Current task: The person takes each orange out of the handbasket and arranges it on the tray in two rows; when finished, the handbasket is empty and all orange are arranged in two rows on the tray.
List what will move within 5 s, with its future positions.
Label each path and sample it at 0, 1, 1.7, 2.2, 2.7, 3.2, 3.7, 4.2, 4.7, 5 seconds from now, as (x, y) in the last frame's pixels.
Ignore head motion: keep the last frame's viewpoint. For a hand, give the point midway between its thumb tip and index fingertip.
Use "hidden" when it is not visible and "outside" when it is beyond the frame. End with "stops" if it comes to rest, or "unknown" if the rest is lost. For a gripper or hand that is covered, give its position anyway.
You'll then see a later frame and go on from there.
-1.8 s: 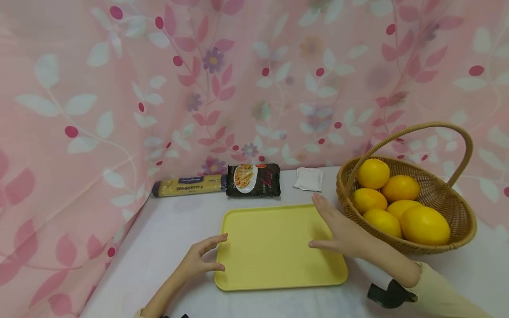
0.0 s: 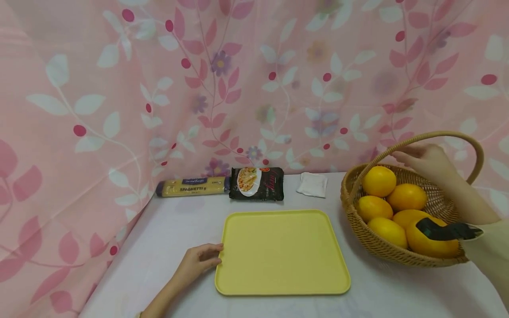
orange: (379, 181) (379, 181) (379, 181) (385, 178) (391, 176) (401, 181) (395, 191) (341, 181) (294, 180) (269, 184)

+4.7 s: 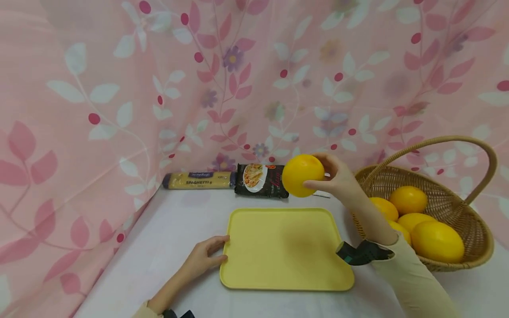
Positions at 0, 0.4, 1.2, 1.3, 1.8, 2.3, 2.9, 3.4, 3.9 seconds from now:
orange: (303, 176) (278, 179) (251, 198) (250, 200) (246, 211) stops
right hand: (305, 169) (277, 173) (249, 194) (247, 196) (244, 207) (245, 205) (253, 195) (289, 184) (329, 187)

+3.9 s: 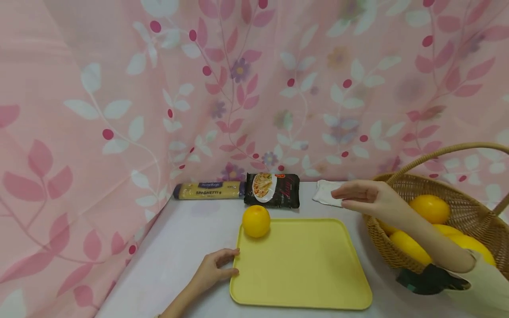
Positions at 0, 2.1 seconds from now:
right hand: (340, 197) (434, 177)

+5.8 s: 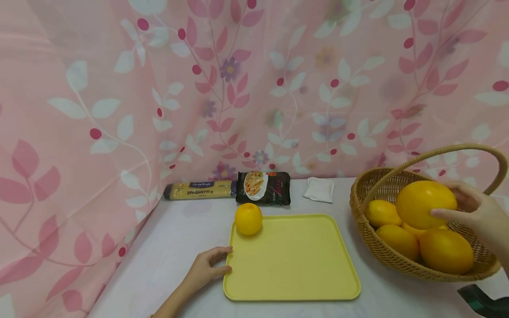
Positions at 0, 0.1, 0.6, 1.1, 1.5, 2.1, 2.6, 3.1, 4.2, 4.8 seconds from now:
orange: (426, 205) (425, 207) (372, 216) (326, 217) (307, 213) (294, 211) (289, 216) stops
right hand: (432, 198) (430, 200) (376, 210) (328, 211) (307, 208) (292, 207) (287, 212) (284, 213) (301, 199) (361, 179)

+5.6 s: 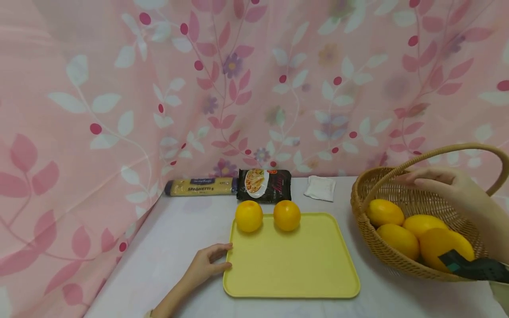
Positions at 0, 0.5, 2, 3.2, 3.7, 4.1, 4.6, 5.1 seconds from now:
orange: (385, 214) (385, 214) (382, 210) (390, 193) (402, 199) (403, 202) (361, 206) (332, 214)
right hand: (409, 179) (401, 179) (379, 210) (395, 189) (410, 194) (409, 197) (367, 205) (337, 213)

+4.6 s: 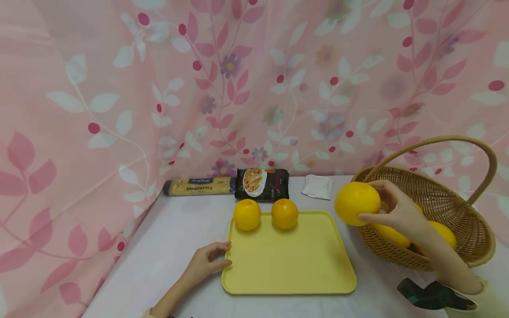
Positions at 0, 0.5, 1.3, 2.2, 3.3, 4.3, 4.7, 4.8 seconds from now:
orange: (357, 203) (329, 212) (319, 210) (319, 214) stops
right hand: (363, 202) (333, 210) (321, 207) (322, 210) (322, 208) (377, 192) (392, 173) (394, 171)

